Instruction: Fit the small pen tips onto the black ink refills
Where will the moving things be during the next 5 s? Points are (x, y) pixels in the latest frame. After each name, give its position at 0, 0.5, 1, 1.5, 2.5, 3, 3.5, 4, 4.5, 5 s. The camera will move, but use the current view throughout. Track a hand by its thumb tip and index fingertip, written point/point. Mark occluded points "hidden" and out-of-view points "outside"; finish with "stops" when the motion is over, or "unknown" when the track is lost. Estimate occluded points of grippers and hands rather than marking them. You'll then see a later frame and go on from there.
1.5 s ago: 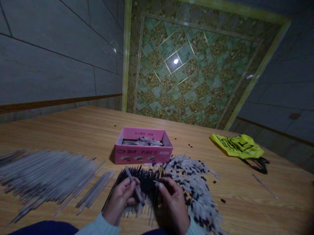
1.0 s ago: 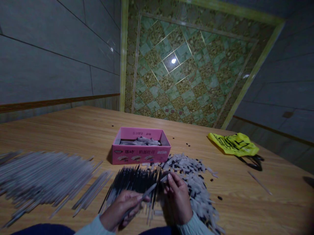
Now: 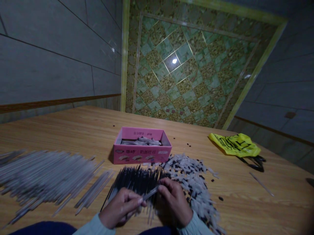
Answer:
translucent pen barrel: (144, 198) (145, 204) (147, 207) (144, 171) (121, 179) (125, 180) (126, 181) (122, 177) (123, 178) (132, 184)
black ink refill: hidden hidden hidden hidden hidden hidden hidden (156, 185) (165, 191) (166, 176)
left hand: (143, 198)/(145, 209) (144, 204)/(143, 217) (145, 210)/(135, 229) (123, 178)/(129, 175) (123, 174)/(126, 174) (130, 176)/(125, 172) (131, 177)/(126, 173) (126, 176)/(124, 173) (127, 175)/(127, 172) (131, 186)/(141, 178)
right hand: (159, 185)/(158, 191) (157, 187)/(167, 201) (157, 189)/(169, 203) (170, 167)/(171, 181) (175, 187)/(171, 184) (171, 187)/(169, 186) (154, 197)/(150, 196) (158, 191)/(149, 185) (167, 193)/(163, 189) (180, 177)/(178, 175)

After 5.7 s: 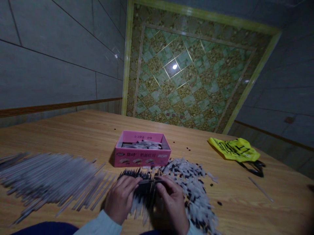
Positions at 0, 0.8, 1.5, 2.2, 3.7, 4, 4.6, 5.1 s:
translucent pen barrel: (139, 183) (131, 177) (145, 186) (144, 188) stops
left hand: (135, 185)/(143, 178) (136, 182)/(140, 175) (142, 190)/(147, 186) (143, 191)/(148, 187) (140, 193)/(148, 190) stops
right hand: (160, 184)/(158, 178) (172, 194)/(167, 192) unknown

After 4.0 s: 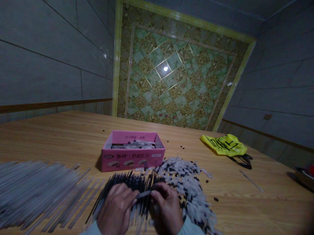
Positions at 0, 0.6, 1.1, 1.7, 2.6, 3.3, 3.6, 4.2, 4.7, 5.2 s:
translucent pen barrel: (137, 196) (138, 197) (137, 195) (134, 189) (123, 184) (124, 184) (124, 185) (122, 182) (125, 187) (126, 186)
left hand: (132, 200)/(142, 196) (132, 199)/(142, 196) (133, 198)/(141, 196) (131, 193)/(139, 187) (126, 179)/(127, 177) (127, 180)/(126, 176) (127, 180)/(127, 176) (125, 179)/(123, 177) (129, 181)/(124, 182) (131, 183)/(125, 183)
right hand: (153, 191)/(152, 194) (153, 192)/(153, 204) (153, 192)/(153, 196) (158, 188)/(158, 198) (166, 194)/(168, 192) (166, 195)/(168, 192) (161, 207)/(164, 204) (148, 201)/(147, 200) (146, 202)/(146, 198) (147, 201)/(146, 195)

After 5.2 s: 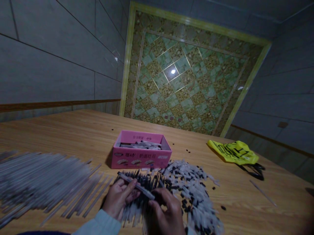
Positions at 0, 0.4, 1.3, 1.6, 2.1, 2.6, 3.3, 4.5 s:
translucent pen barrel: (134, 184) (136, 186) (137, 190) (138, 187) (156, 173) (155, 144) hidden hidden
translucent pen barrel: hidden hidden hidden hidden (94, 171) (115, 167) (134, 182) (131, 175)
translucent pen cap: (151, 196) (151, 194) (152, 198) (153, 195) (168, 183) hidden hidden hidden
left hand: (139, 181)/(133, 181) (141, 184)/(134, 185) (143, 188)/(136, 188) (142, 183)/(138, 184) (103, 186)/(101, 186) (116, 173)/(117, 174) (136, 177)/(132, 179) (133, 177)/(136, 173)
right hand: (154, 201)/(153, 195) (156, 200)/(153, 199) (152, 203)/(157, 202) (155, 197)/(157, 195) (170, 181)/(169, 178) (166, 143)/(167, 143) (179, 193)/(176, 190) (160, 184)/(160, 181)

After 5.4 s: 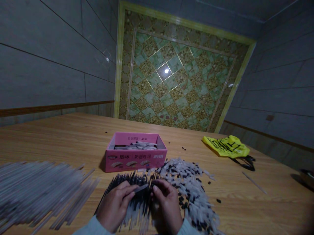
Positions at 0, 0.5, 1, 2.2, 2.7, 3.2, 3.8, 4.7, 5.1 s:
translucent pen barrel: (134, 191) (122, 185) (119, 183) (117, 182) (117, 182) (117, 182) (118, 181) (134, 185) (119, 178)
black ink refill: hidden hidden hidden hidden hidden hidden (156, 195) (151, 188) hidden
left hand: (135, 191)/(142, 186) (127, 178)/(125, 175) (122, 176)/(117, 175) (121, 176)/(117, 174) (121, 176)/(117, 174) (121, 176)/(117, 175) (119, 178)/(119, 176) (133, 183)/(130, 181) (120, 178)/(121, 174)
right hand: (154, 188)/(154, 183) (159, 201)/(155, 201) (154, 205)/(149, 205) (148, 211)/(144, 212) (140, 220)/(132, 208) (138, 221)/(138, 218) (155, 200)/(154, 201) (155, 191)/(156, 190) (167, 185)/(165, 186)

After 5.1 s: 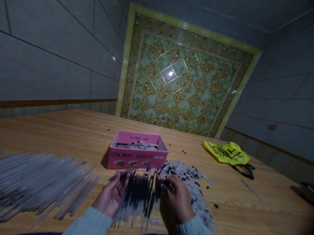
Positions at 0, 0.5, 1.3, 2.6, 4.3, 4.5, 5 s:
translucent pen barrel: (121, 175) (124, 176) (130, 180) (131, 183) stops
small black pen plug: hidden hidden (154, 185) (149, 188) (149, 187) (148, 190) (148, 190)
left hand: (122, 176)/(123, 172) (124, 177)/(125, 174) (131, 179)/(128, 179) (135, 180)/(130, 180) stops
right hand: (167, 186)/(164, 187) (165, 191)/(162, 193) (153, 188)/(153, 185) (149, 193)/(152, 187) (151, 190)/(151, 186) (148, 193)/(149, 187) (149, 192)/(149, 192)

